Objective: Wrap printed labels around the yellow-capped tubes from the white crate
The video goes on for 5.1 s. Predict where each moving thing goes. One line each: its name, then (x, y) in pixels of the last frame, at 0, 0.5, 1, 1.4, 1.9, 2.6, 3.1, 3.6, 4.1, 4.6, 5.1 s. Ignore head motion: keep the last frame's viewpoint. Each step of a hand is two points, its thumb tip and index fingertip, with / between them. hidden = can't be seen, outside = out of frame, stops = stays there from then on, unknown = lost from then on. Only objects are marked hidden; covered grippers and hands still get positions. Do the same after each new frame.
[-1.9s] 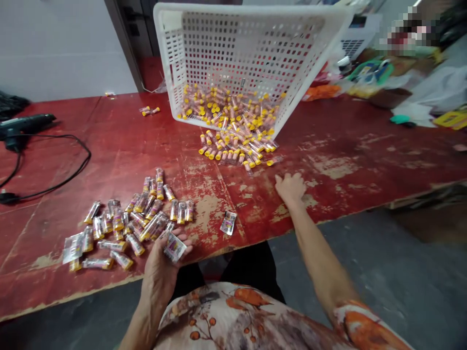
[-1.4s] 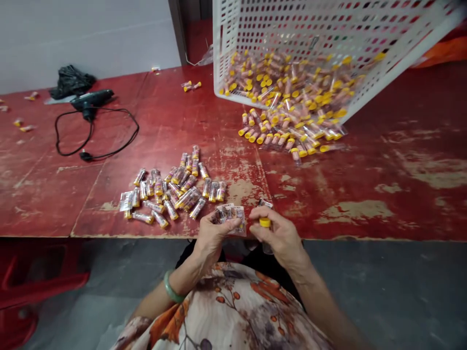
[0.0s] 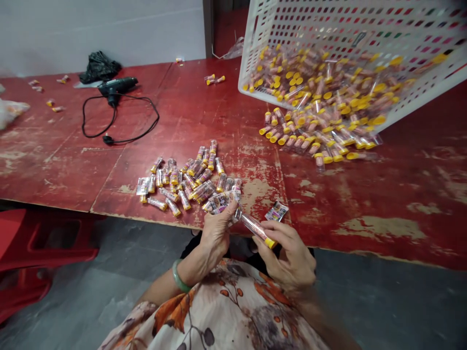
stack of printed label sleeves: (218, 203) (218, 203) (221, 204) (222, 206) (225, 210) (230, 214) (243, 219) (247, 230) (236, 211) (227, 203) (234, 208)
yellow-capped tube: (258, 230) (256, 227) (254, 226) (243, 218) (242, 218) (246, 221) (258, 231) (263, 233) (254, 216) (240, 207) (249, 212)
left hand: (238, 201)/(234, 203) (238, 198)/(236, 197) (239, 203)/(235, 200) (242, 210)/(238, 205) (248, 220)/(244, 213) (246, 221)/(244, 221) (269, 231)/(256, 218) (278, 249)/(262, 234) (258, 221)/(249, 213) (243, 203)/(244, 199) (252, 212)/(251, 212)
right hand: (260, 242)/(265, 234) (258, 239)/(264, 232) (251, 234)/(263, 229) (246, 230)/(247, 217) (253, 233)/(248, 226) (253, 238)/(253, 226) (273, 263)/(267, 240) (278, 272)/(273, 252) (262, 250)/(255, 234) (259, 229)/(259, 225) (256, 227)/(253, 227)

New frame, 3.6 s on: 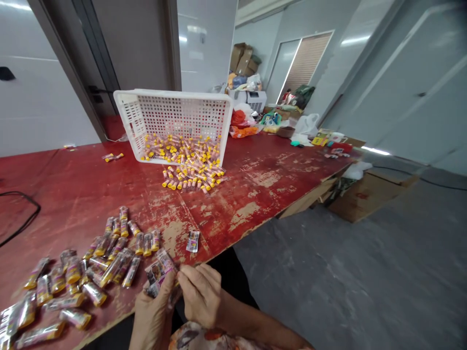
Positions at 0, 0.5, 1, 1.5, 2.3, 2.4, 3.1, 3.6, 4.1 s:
stack of printed label sleeves: (156, 274) (150, 264) (141, 263) (150, 263) (144, 262) (137, 264) (107, 259) (152, 250) (148, 252)
yellow-capped tube: (169, 267) (165, 259) (153, 258) (163, 258) (157, 253) (147, 254) hidden hidden hidden
yellow-capped tube: (204, 189) (204, 189) (204, 189) (204, 189) (204, 189) (204, 189) (206, 196) (178, 258) (186, 247)
left hand: (178, 272)/(174, 269) (166, 261)/(164, 259) (152, 254)/(157, 250) (162, 256)/(166, 257) (156, 250)/(156, 252) (146, 249)/(147, 250) (109, 244)/(114, 251) (163, 248)/(159, 249) (164, 244)/(157, 240)
right hand: (190, 293)/(178, 277) (178, 284)/(168, 274) (175, 267)/(169, 263) (172, 268)/(167, 269) (168, 278)/(159, 273) (170, 277)/(164, 273) (202, 195)/(201, 191) (166, 256)/(168, 258) (177, 239)/(179, 243)

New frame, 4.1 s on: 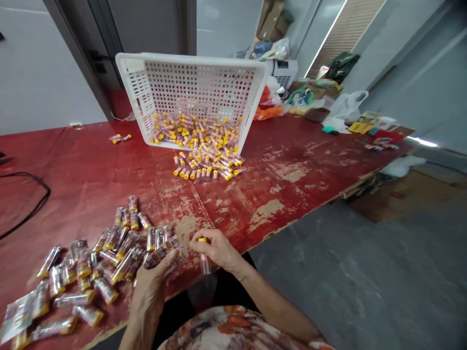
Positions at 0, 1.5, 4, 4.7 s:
stack of printed label sleeves: (161, 256) (167, 264) (119, 281) (155, 271)
yellow-capped tube: (204, 255) (185, 257) hidden hidden
yellow-capped tube: hidden hidden (226, 194) (189, 275)
left hand: (178, 248)/(169, 241) (184, 258)/(182, 252) (124, 270)/(128, 267) (169, 268)/(165, 255)
right hand: (193, 244)/(195, 247) (200, 267)/(193, 261) (226, 194)/(219, 200) (174, 268)/(181, 274)

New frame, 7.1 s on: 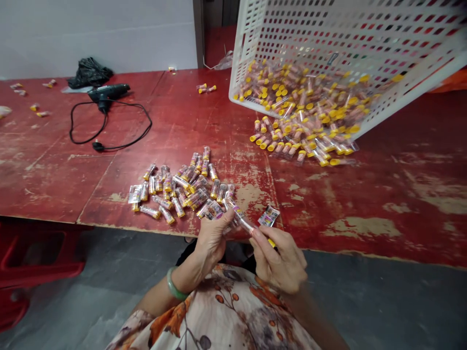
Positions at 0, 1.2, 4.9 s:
stack of printed label sleeves: (212, 211) (222, 214) (227, 201)
yellow-capped tube: (254, 230) (240, 215) hidden
left hand: (234, 209)/(229, 204) (243, 218)/(239, 212) (249, 204)/(238, 196)
right hand: (255, 240)/(253, 232) (250, 232)/(245, 223) (262, 214)/(261, 216)

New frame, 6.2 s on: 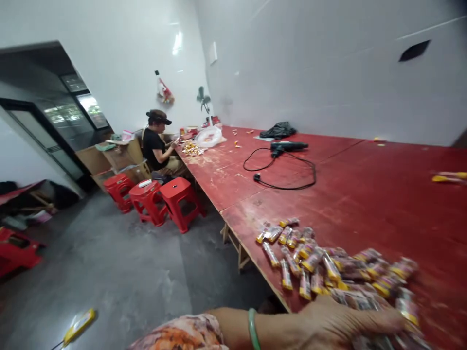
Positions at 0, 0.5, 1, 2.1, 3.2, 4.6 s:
stack of printed label sleeves: (365, 303) (366, 320) (385, 336) outside outside (458, 324)
left hand: (412, 331)/(411, 322) (410, 346)/(404, 326) outside unknown

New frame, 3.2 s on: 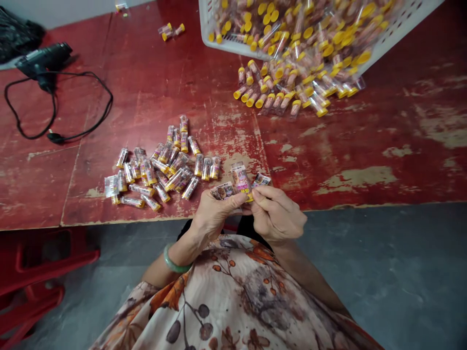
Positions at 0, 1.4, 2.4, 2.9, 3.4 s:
stack of printed label sleeves: (223, 192) (185, 156) (224, 172) (218, 170) (210, 171)
yellow-capped tube: hidden (284, 105) (261, 171) (268, 195) (257, 206)
left hand: (250, 195)/(246, 191) (203, 158)/(190, 149) (243, 171)/(233, 161) (234, 172)/(224, 163) (230, 175)/(222, 169)
right hand: (253, 198)/(249, 195) (292, 104)/(268, 100) (247, 175)/(254, 170) (263, 202)/(262, 190) (255, 214)/(257, 201)

